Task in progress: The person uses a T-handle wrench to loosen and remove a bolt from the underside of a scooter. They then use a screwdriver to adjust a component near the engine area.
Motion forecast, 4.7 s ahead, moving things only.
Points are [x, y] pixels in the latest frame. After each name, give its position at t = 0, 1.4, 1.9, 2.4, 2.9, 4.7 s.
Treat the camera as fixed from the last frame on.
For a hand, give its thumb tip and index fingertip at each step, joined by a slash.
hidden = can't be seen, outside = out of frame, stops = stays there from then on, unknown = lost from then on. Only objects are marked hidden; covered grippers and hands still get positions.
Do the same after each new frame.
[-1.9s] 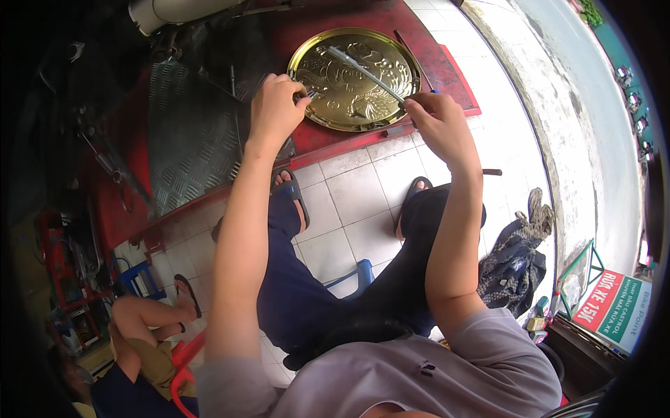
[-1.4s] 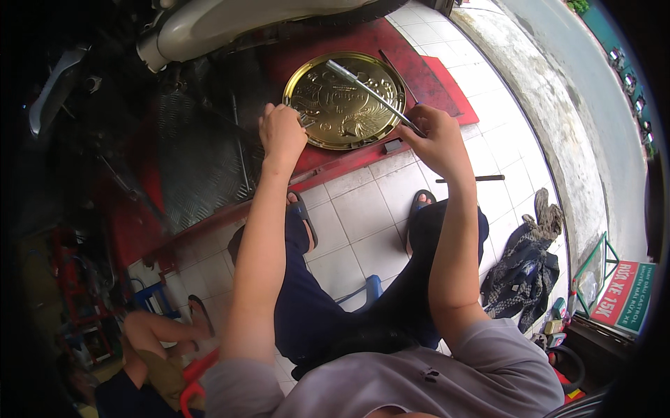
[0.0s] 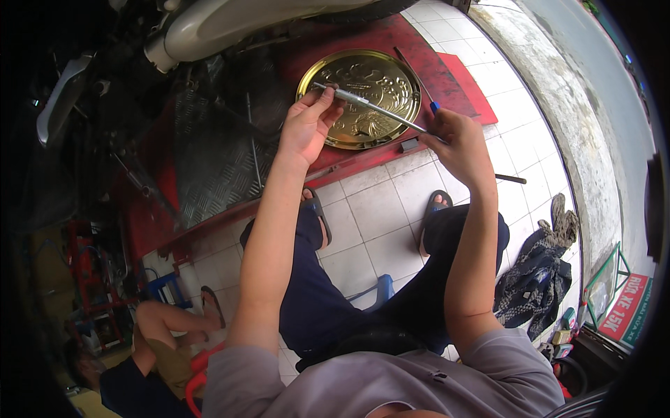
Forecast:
T-handle wrench with thick socket: [408, 123] [442, 150] [447, 150] [422, 130] [275, 178] [206, 170]
T-handle wrench with slim socket: [254, 146] [254, 146] [254, 146] [254, 146] [254, 146] [243, 190]
silver bolt: [321, 87] [349, 149] [351, 141] [255, 102] [218, 129] [203, 145]
left hand: [327, 92]/[334, 88] [360, 155]/[360, 137] [359, 148]/[359, 128] [261, 97]/[273, 93] [219, 134]/[236, 142] [204, 143]/[208, 136]
right hand: [425, 136]/[431, 128] [447, 161]/[459, 151] [450, 163]/[463, 152] [442, 142]/[449, 141] [296, 177]/[306, 181] [301, 200]/[288, 192]

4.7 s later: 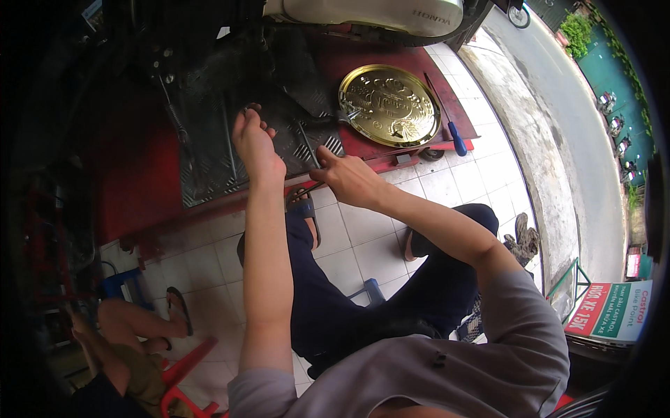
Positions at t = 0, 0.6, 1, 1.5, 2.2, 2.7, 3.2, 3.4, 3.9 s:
T-handle wrench with slim socket: [313, 157] [389, 136] [407, 105] [405, 113] [395, 111] [392, 111] [393, 113] [392, 113] [376, 122]
silver bolt: [251, 109] [281, 100] [312, 88] [310, 92] [303, 90] [298, 92] [298, 90] [295, 93] [279, 96]
left hand: [252, 107]/[258, 101] [279, 99]/[283, 96] [311, 86]/[317, 86] [313, 87]/[318, 87] [305, 89]/[310, 91] [305, 91]/[309, 92] [303, 90]/[308, 91] [301, 91]/[304, 91] [284, 94]/[287, 93]
right hand: [332, 187]/[320, 178] [425, 130]/[438, 153] [474, 108]/[475, 133] [472, 112]/[476, 137] [462, 113]/[468, 137] [456, 116]/[458, 132] [455, 117]/[450, 130] [453, 118]/[445, 128] [427, 143]/[416, 134]

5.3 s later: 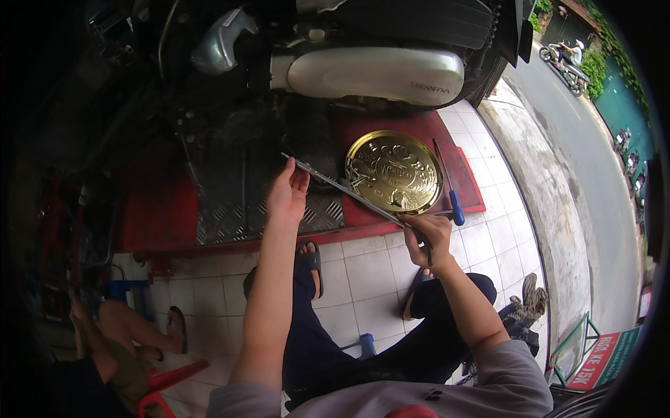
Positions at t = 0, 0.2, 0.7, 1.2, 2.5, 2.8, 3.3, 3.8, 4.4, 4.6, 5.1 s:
T-handle wrench with slim socket: [361, 200] [366, 205] [381, 185] [362, 178] [372, 168] [374, 171] [378, 181] [401, 182] [407, 180] [410, 176] [410, 173]
silver bolt: [288, 157] [300, 151] [334, 108] [320, 107] [335, 98] [338, 100] hidden hidden hidden hidden hidden
left hand: [290, 160]/[293, 161] [303, 154]/[304, 155] [335, 116]/[339, 113] [318, 110]/[327, 114] [340, 113]/[342, 103] [341, 115]/[342, 105] [345, 121]/[339, 120] [365, 115]/[363, 105] [377, 103]/[374, 93] [383, 101]/[377, 92] [382, 100]/[377, 94]
right hand: [410, 228]/[403, 217] [411, 248]/[404, 240] [409, 251]/[405, 248] [396, 246]/[389, 243] [399, 233]/[393, 229] [398, 238]/[393, 233] [406, 245]/[403, 241] [425, 242]/[422, 238] [421, 245]/[419, 241] [421, 242]/[419, 239] [420, 237]/[420, 235]

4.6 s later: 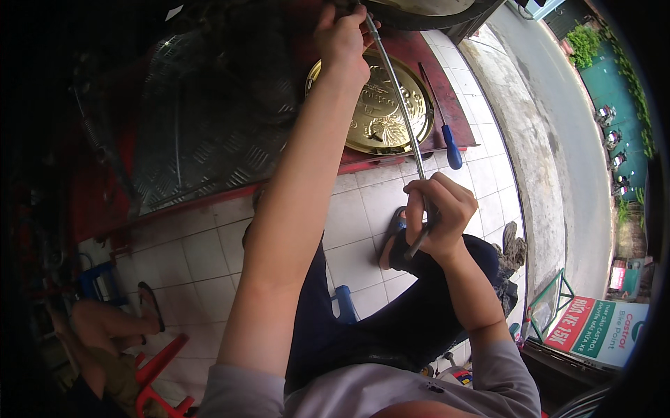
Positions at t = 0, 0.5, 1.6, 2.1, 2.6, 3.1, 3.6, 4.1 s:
T-handle wrench with slim socket: [401, 100] [400, 97] [398, 102] [404, 97] [412, 99] [426, 97] [425, 102] [441, 103]
left hand: [360, 5]/outside [359, 5]/outside [351, 3]/[350, 8] [352, 2]/[352, 5] [349, 2]/[351, 5] [362, 9]/[371, 10] [373, 20]/[381, 22] [380, 18]/[387, 22]
right hand: [416, 194]/[415, 190] [416, 187]/[418, 185] [406, 187]/[418, 196] [420, 183]/[429, 194] [438, 174]/[445, 190] [478, 160]/[462, 189] [470, 194]/[454, 169] [538, 150]/[455, 130]

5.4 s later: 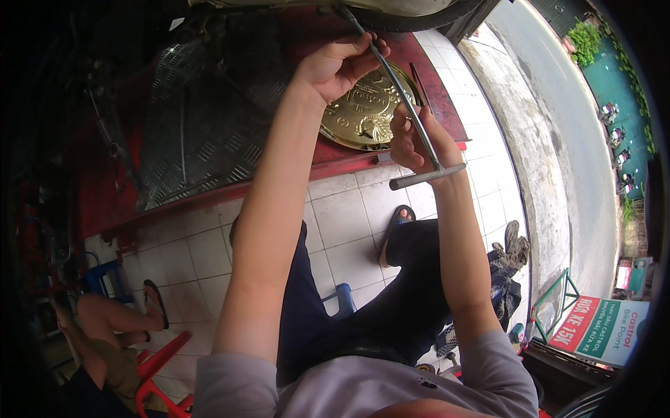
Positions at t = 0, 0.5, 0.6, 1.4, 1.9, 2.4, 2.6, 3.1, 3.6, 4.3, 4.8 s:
T-handle wrench with slim socket: [404, 98] [403, 94] [405, 92] [404, 89] [409, 94] [419, 95] [421, 100] [417, 109] [429, 109] [396, 87] [389, 90]
left hand: [363, 37]/[373, 39] [366, 31]/[374, 36] [366, 34]/[375, 37] [333, 62]/[339, 106] [341, 99]/[358, 117] [387, 125]/[388, 122] [376, 130]/[382, 140] [341, 97]/[365, 157] [379, 121]/[404, 128] [413, 118]/[425, 125] [404, 109]/[416, 116]
right hand: [426, 102]/[402, 120] [434, 177]/[426, 139] [437, 175]/[427, 145] [448, 174]/[435, 141] [452, 172]/[438, 138] [459, 171]/[450, 134] [456, 174]/[448, 135] [439, 158]/[437, 146] [455, 157]/[447, 141] [447, 180]/[453, 154] [428, 191]/[438, 144]

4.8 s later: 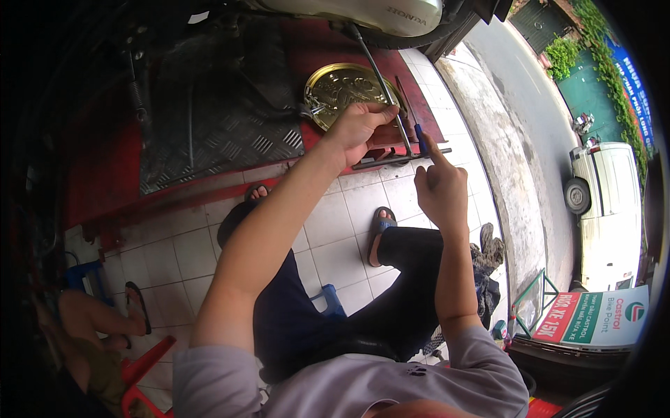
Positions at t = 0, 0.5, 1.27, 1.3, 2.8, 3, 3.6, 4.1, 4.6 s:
left hand: [397, 107]/[405, 113] [385, 96]/[395, 99] [383, 86]/[396, 88] [383, 86]/[395, 88] [385, 91]/[394, 96] [383, 90]/[393, 94] [378, 85]/[390, 90] [382, 83]/[395, 88] [385, 83]/[399, 87]
right hand: [416, 173]/[423, 135] [407, 184]/[419, 142] [412, 179]/[424, 141] [404, 184]/[411, 145] [400, 164]/[405, 154] [409, 154]/[406, 150] [417, 146]/[409, 147] [410, 148]/[416, 146] [430, 138]/[474, 112]

